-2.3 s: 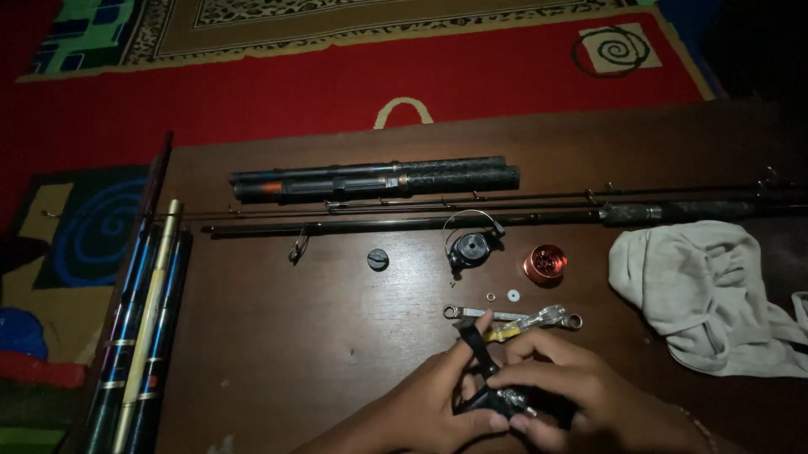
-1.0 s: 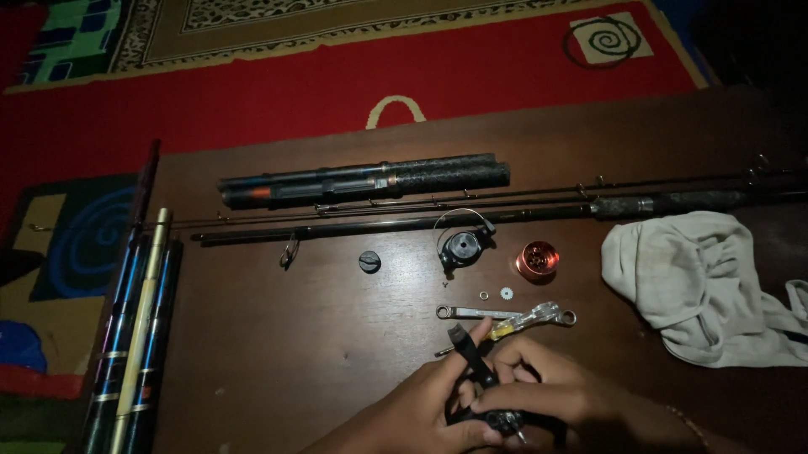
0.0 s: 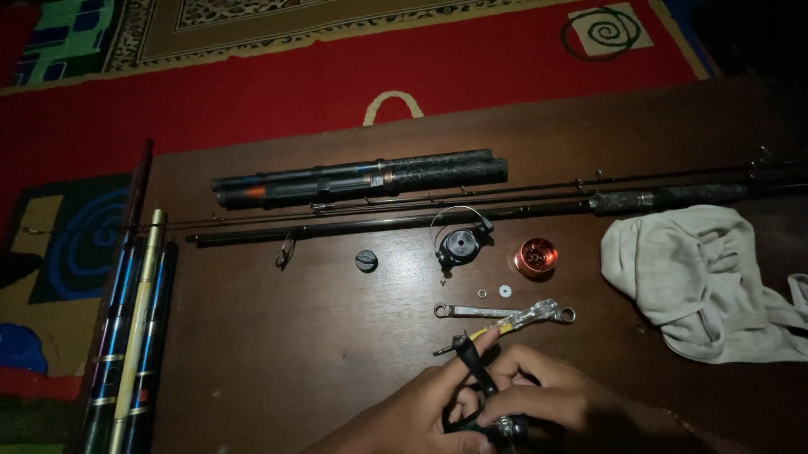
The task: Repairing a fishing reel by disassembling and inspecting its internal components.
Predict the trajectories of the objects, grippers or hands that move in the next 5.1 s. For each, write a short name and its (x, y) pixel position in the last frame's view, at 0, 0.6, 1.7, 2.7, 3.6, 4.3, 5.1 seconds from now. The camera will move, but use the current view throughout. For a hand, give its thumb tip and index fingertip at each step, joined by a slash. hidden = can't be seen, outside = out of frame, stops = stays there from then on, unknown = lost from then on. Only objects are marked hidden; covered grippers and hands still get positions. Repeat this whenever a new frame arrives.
black fishing reel body: (497, 421) (492, 424) (493, 419) (498, 420) (491, 403) (492, 388) (485, 379)
left hand: (492, 447)/(494, 326) (495, 447)/(496, 327) (483, 436)/(495, 334) (492, 434)/(500, 342) (485, 420)/(486, 330) (479, 404)/(485, 321) (469, 396)/(472, 316)
right hand: (499, 415)/(499, 410) (493, 425)/(513, 409) (502, 420)/(504, 407) (495, 426)/(501, 421) (492, 434)/(506, 414) (499, 425)/(504, 396) (510, 407)/(506, 378)

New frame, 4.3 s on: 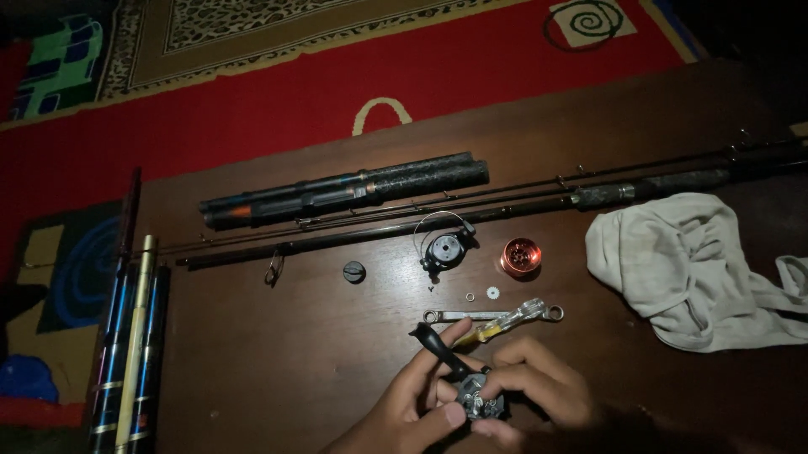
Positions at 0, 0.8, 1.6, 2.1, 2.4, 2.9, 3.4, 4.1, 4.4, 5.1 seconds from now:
black fishing reel body: (475, 392) (466, 384) (461, 373) (461, 371) (460, 369) (460, 371) (461, 373) (459, 374) (457, 374) (457, 361)
left hand: (461, 409)/(466, 325) (451, 401)/(454, 320) (445, 391)/(447, 317) (447, 394)/(446, 339) (444, 390)/(445, 338) (445, 390)/(444, 339) (446, 391)/(447, 340) (452, 398)/(448, 344) (450, 396)/(444, 346) (449, 379)/(444, 335)
right hand: (484, 428)/(487, 399) (492, 410)/(485, 381) (489, 394)/(490, 362) (491, 389)/(512, 352) (486, 385)/(509, 365) (483, 396)/(478, 360) (496, 385)/(478, 365) (485, 400)/(476, 380) (482, 401)/(475, 378) (476, 385)/(464, 353)

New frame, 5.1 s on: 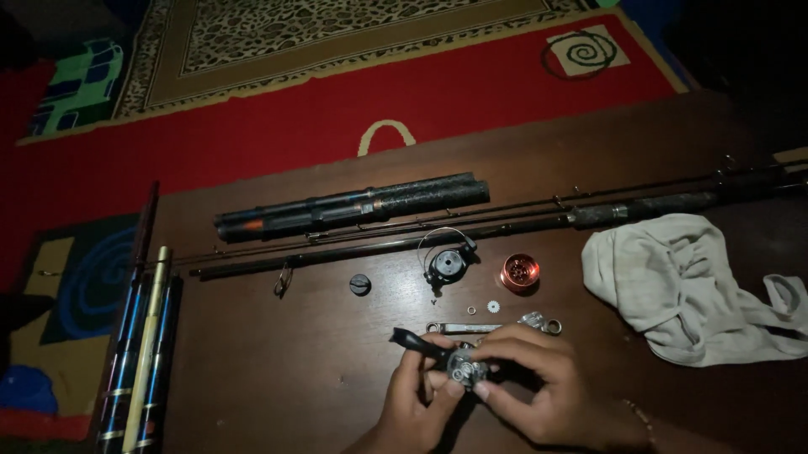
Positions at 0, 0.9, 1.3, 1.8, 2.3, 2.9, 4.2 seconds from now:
black fishing reel body: (463, 367) (469, 370) (464, 362) (458, 361) (462, 349) (462, 351) (460, 358)
left hand: (455, 384)/(451, 342) (477, 396)/(470, 340) (474, 389)/(458, 338) (473, 386)/(451, 337) (460, 371)/(444, 329) stops
right hand: (483, 390)/(471, 358) (483, 388)/(479, 367) (479, 374)/(479, 352) (477, 364)/(470, 345) (513, 346)/(507, 323) (507, 360)/(499, 339) (486, 374)/(473, 357)

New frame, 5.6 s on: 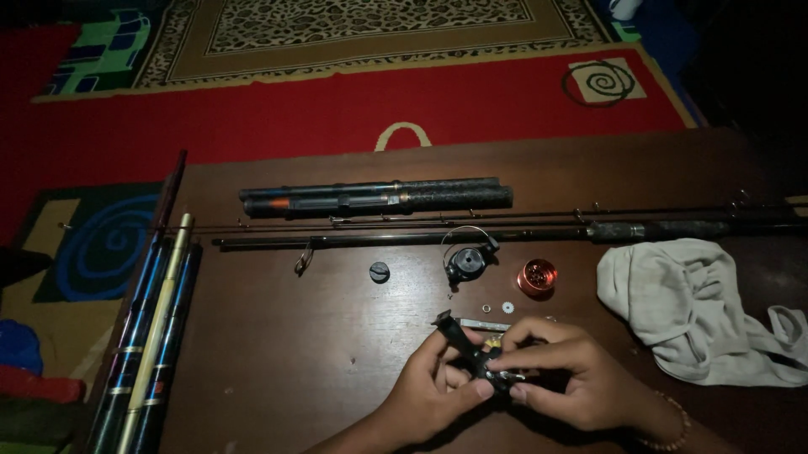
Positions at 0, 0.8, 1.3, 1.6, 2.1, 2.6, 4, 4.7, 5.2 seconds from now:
black fishing reel body: (487, 367) (492, 369) (491, 370) (489, 370) (487, 378) (488, 379) (482, 360) (471, 369) (471, 366)
left hand: (483, 389)/(478, 337) (480, 389)/(477, 337) (481, 389)/(476, 338) (478, 388)/(476, 337) (476, 391)/(477, 349) (476, 393)/(475, 350) (485, 408)/(463, 352) (493, 405)/(454, 372) (494, 405)/(454, 376)
right hand: (518, 398)/(491, 371) (520, 393)/(518, 381) (521, 396)/(518, 386) (515, 405)/(512, 386) (509, 409)/(510, 392) (509, 413)/(510, 387) (499, 380)/(509, 374) (495, 392)/(508, 361) (493, 393)/(502, 357)

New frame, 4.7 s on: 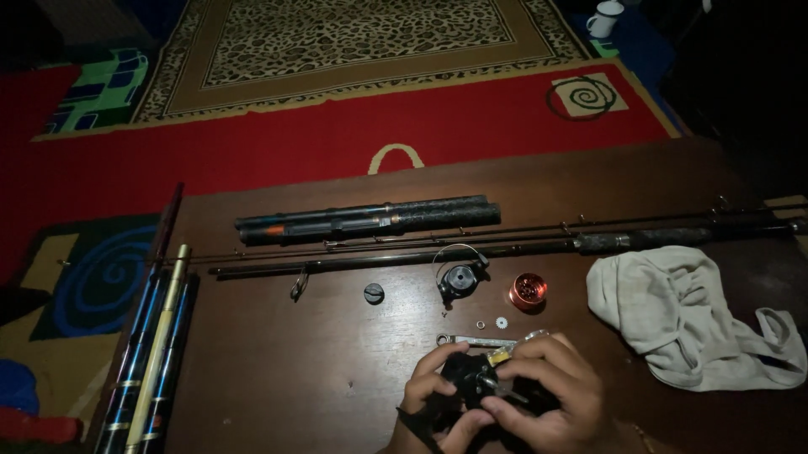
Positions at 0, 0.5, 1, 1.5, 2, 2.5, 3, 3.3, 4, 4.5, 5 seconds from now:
left hand: (489, 419)/(448, 387) (490, 419)/(448, 392) (489, 424)/(449, 383) (486, 417)/(447, 377) (487, 421)/(451, 378) (487, 424)/(451, 378) (480, 426)/(446, 374) (478, 421)/(447, 373) stops
right hand: (490, 406)/(502, 374) (489, 407)/(496, 370) (489, 405)/(500, 373) (484, 400)/(496, 377) (484, 402)/(500, 375) (485, 402)/(504, 379) (493, 403)/(499, 374) (489, 400)/(506, 381) (498, 392)/(499, 376) stops

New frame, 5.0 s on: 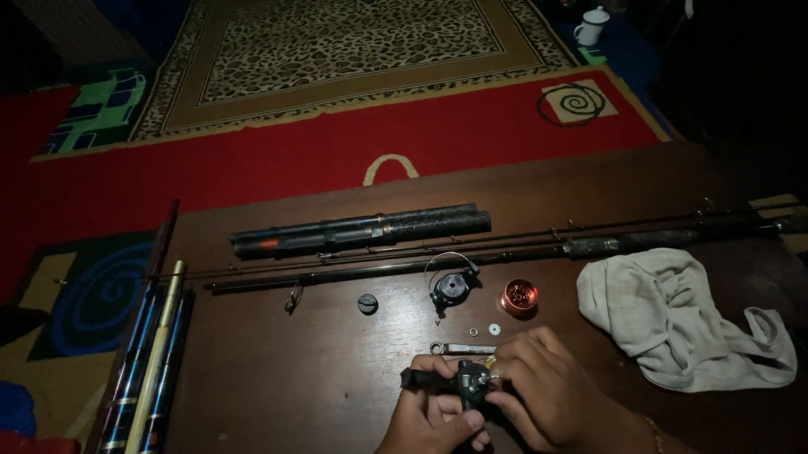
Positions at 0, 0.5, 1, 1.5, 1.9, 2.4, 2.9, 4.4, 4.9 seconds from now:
black fishing reel body: (470, 381) (467, 385) (461, 387) (460, 392) (464, 404) (461, 404) (460, 405) (461, 404) (453, 394)
left hand: (474, 417)/(444, 376) (467, 410)/(444, 377) (458, 396)/(438, 376) (456, 396)/(454, 373) (455, 408)/(460, 393) (460, 426)/(449, 399) (459, 428)/(448, 399) (454, 422)/(452, 401) (439, 387)/(450, 378)
right hand: (491, 396)/(492, 376) (492, 405)/(489, 396) (490, 428)/(495, 416) (538, 359)/(524, 363) (531, 372)/(505, 363) (506, 414)/(483, 401) (495, 417)/(483, 409) (497, 422)/(480, 407) (497, 417)/(484, 397)

